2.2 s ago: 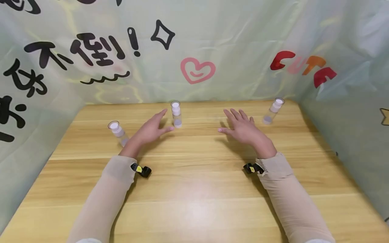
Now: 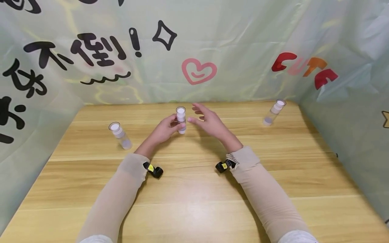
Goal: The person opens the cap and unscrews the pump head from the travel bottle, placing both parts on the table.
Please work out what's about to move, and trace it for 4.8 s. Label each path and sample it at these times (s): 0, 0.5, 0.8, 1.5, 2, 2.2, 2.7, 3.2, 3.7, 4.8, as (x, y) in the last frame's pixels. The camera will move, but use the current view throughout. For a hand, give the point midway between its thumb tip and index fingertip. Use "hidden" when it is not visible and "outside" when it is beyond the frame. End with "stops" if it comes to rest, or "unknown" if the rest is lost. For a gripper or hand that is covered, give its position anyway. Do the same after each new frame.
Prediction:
clear travel bottle body: (182, 126) (187, 130) (189, 131) stops
clear plastic cap: (181, 112) (187, 115) (188, 118) (189, 119) (187, 119) (188, 119) (188, 119) (187, 119) (187, 119) (195, 105)
white pump head: (181, 115) (187, 117) (188, 120) stops
left hand: (187, 122) (193, 124) (195, 125) (197, 126) (195, 127) stops
right hand: (192, 110) (189, 113) (189, 116) (188, 118) (186, 119) (186, 118) (186, 119) (186, 119) (185, 119) (191, 105)

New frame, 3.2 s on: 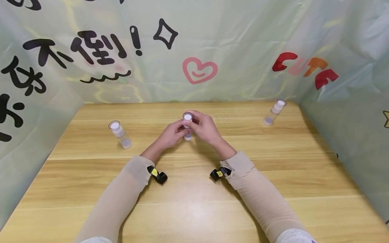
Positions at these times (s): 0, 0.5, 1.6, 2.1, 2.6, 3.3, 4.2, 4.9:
clear plastic cap: (188, 118) (188, 118) (196, 104) (202, 105) (209, 108) (212, 117) (212, 128) (213, 131)
right hand: (186, 119) (185, 118) (192, 104) (201, 104) (208, 107) (212, 115) (214, 125) (214, 130)

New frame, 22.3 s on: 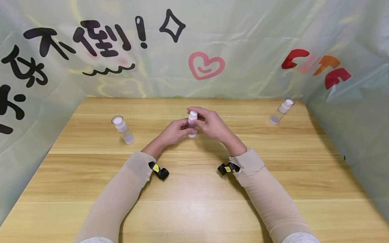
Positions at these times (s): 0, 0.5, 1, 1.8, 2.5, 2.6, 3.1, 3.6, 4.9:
white pump head: (193, 117) (193, 117) (192, 117) (192, 117) (193, 115) (193, 114) (194, 113) (196, 111) (207, 108)
right hand: (192, 115) (194, 116) (192, 113) (191, 115) (193, 113) (193, 112) (193, 112) (195, 110) (207, 107)

